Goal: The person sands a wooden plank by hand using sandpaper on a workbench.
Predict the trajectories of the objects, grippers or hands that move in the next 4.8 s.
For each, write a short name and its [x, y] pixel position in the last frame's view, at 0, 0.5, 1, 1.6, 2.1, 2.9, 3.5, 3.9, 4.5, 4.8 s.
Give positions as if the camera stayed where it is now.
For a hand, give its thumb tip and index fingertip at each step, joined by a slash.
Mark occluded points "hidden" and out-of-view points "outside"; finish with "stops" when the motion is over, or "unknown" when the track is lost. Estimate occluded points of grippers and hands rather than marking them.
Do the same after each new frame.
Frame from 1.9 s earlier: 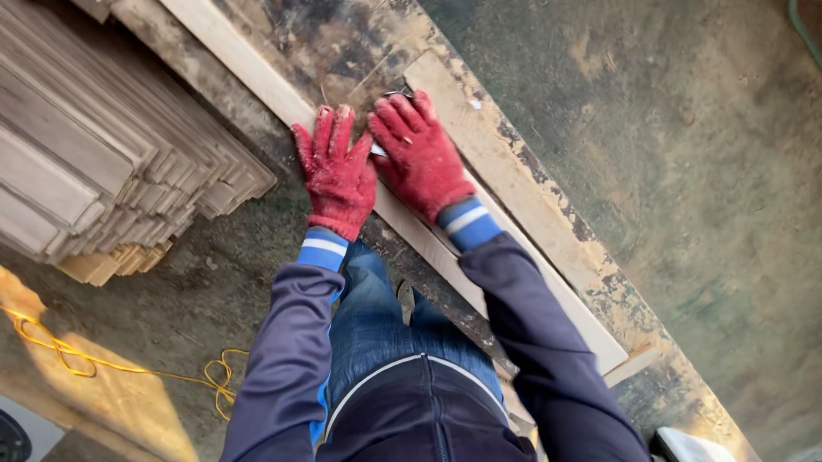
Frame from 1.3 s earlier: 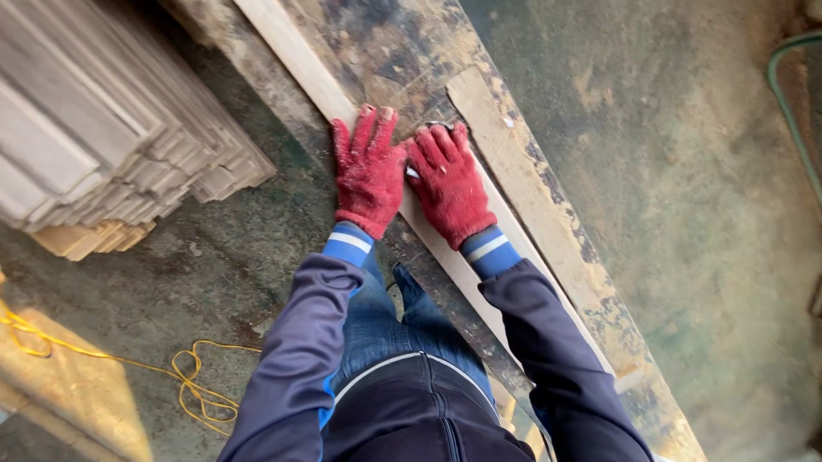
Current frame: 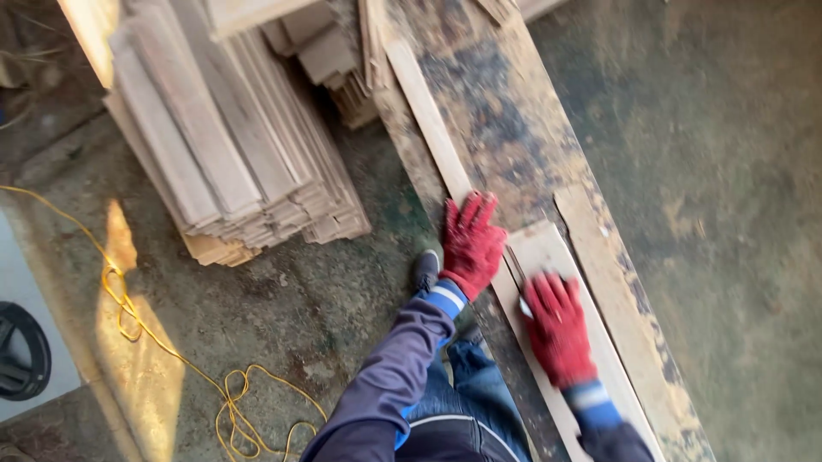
gray sandpaper piece: [539, 298] [540, 310] [544, 318] [544, 303] [547, 294] [566, 321] [553, 349] [525, 308] [586, 371] [595, 379]
left hand: [504, 236]/[500, 233] [504, 242]/[498, 239] [504, 243]/[499, 224] [495, 253]/[490, 251] [493, 256]/[487, 255] [493, 250]/[486, 251] [492, 247]/[485, 249] [492, 245]/[492, 223] [520, 250]/[511, 249] [538, 281]/[534, 276]
right hand: [524, 312]/[525, 284] [522, 319]/[522, 291] [525, 330]/[528, 304] [523, 316]/[534, 288] [524, 305]/[536, 278] [546, 332]/[558, 306] [533, 367]/[542, 332] [507, 314]/[515, 291] [561, 378]/[580, 355] [571, 371]/[602, 364]

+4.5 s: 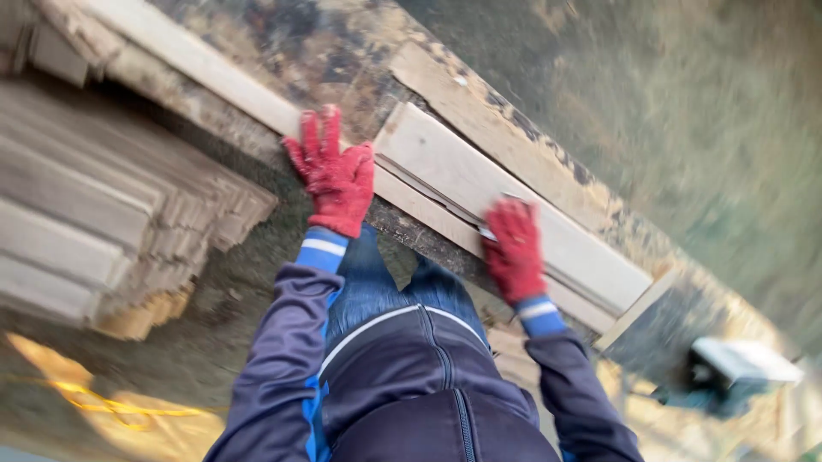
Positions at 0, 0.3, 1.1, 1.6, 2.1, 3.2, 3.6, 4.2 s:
gray sandpaper piece: [501, 218] [515, 218] [453, 203] [481, 226] [489, 240] [564, 256] [467, 161] [515, 188]
left hand: [371, 152]/[364, 157] [415, 166]/[408, 164] [424, 210]/[428, 191] [423, 221]/[426, 194] [415, 212]/[416, 185] [408, 203]/[407, 171] [405, 195]/[391, 162] [396, 186]/[377, 154]
right hand: [486, 237]/[487, 209] [492, 225]/[512, 201] [433, 223]/[455, 190] [457, 235]/[484, 212] [468, 246]/[492, 225] [547, 256]/[565, 242] [450, 182]/[460, 149] [493, 209]/[505, 176]

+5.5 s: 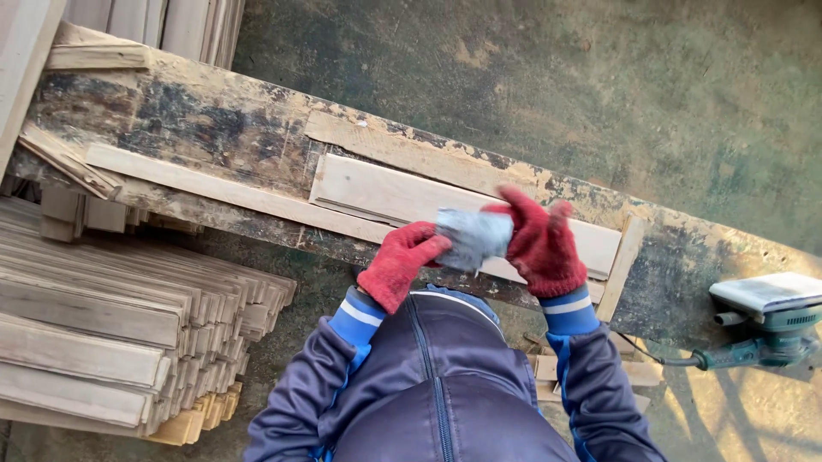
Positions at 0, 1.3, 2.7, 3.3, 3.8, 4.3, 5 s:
gray sandpaper piece: [473, 239] [461, 167] [417, 158] [399, 183] [386, 178] [364, 181] [347, 180]
left hand: [449, 250]/[454, 242] [340, 180]/[320, 155] [337, 183]/[316, 156] [330, 183]/[316, 157] [331, 184]/[318, 168] [319, 186]/[308, 180] [317, 191]/[314, 182]
right hand: [571, 208]/[500, 189] [467, 180]/[467, 155] [411, 167]/[416, 151] [399, 193]/[402, 176] [397, 191]/[381, 169] [365, 184]/[361, 182] [346, 183]/[346, 185]

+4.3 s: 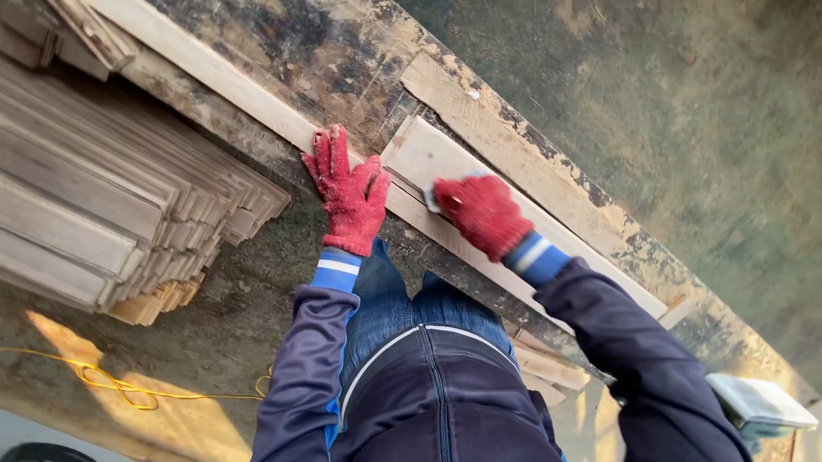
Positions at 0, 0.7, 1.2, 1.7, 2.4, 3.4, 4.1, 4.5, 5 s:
gray sandpaper piece: [443, 194] [430, 195] [509, 236] [466, 181] [595, 248] [421, 115] [423, 141] [412, 160] [431, 149]
left hand: [388, 176]/[377, 162] [382, 178]/[382, 166] [390, 183]/[381, 162] [390, 176]/[386, 150] stops
right hand: [444, 200]/[439, 193] [429, 199]/[426, 197] [501, 249]/[491, 227] [453, 189]/[458, 167] [586, 251]/[595, 246] [398, 132]/[429, 98] [404, 169]/[418, 133] [405, 190]/[413, 153] [412, 170]/[445, 137]

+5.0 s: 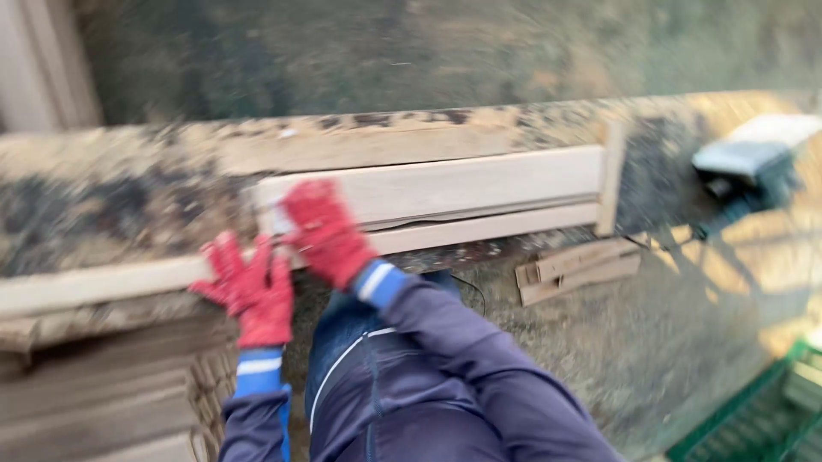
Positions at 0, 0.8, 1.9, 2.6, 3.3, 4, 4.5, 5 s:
gray sandpaper piece: [285, 216] [550, 170] [589, 139] [520, 150] [451, 186] [598, 137] [564, 133] [591, 131]
left hand: [286, 260]/[269, 242] [421, 139]/[377, 99] [410, 143]/[370, 102] [401, 162]/[374, 121] [429, 176]/[411, 129] stops
right hand: [288, 241]/[284, 199] [544, 180]/[550, 150] [564, 141]/[575, 127] [500, 162]/[521, 135] [569, 158]/[589, 139] [580, 142]/[603, 121] [510, 159]/[535, 135] [570, 140]/[593, 116]

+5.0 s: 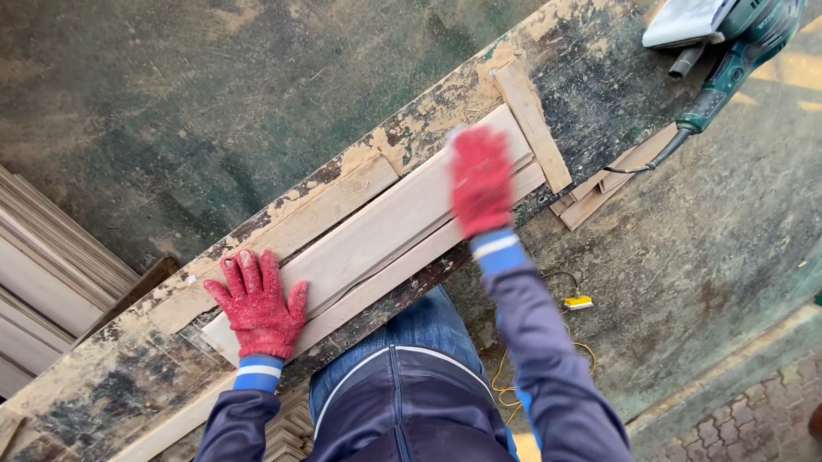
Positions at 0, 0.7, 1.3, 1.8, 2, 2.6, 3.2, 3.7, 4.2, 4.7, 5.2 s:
gray sandpaper piece: [465, 141] [461, 165] [465, 172] [460, 188] [518, 129] [489, 130] [405, 194] [412, 204] [405, 217] [365, 237] [428, 201]
left hand: [305, 284]/[267, 253] [306, 286]/[270, 256] [308, 284]/[273, 253] [307, 285]/[270, 254] [307, 286]/[270, 255] [302, 291]/[264, 262] [278, 294]/[244, 271] [263, 297]/[229, 278] [248, 301]/[200, 291] [232, 310]/[174, 313] [237, 311]/[182, 304]
right hand: [451, 159]/[456, 129] [436, 179]/[455, 146] [440, 183]/[458, 151] [454, 197]/[465, 172] [505, 151]/[521, 121] [469, 153]/[482, 127] [394, 216]/[400, 189] [396, 213]/[409, 190] [402, 231]/[388, 214] [381, 248]/[352, 242] [412, 234]/[381, 220]

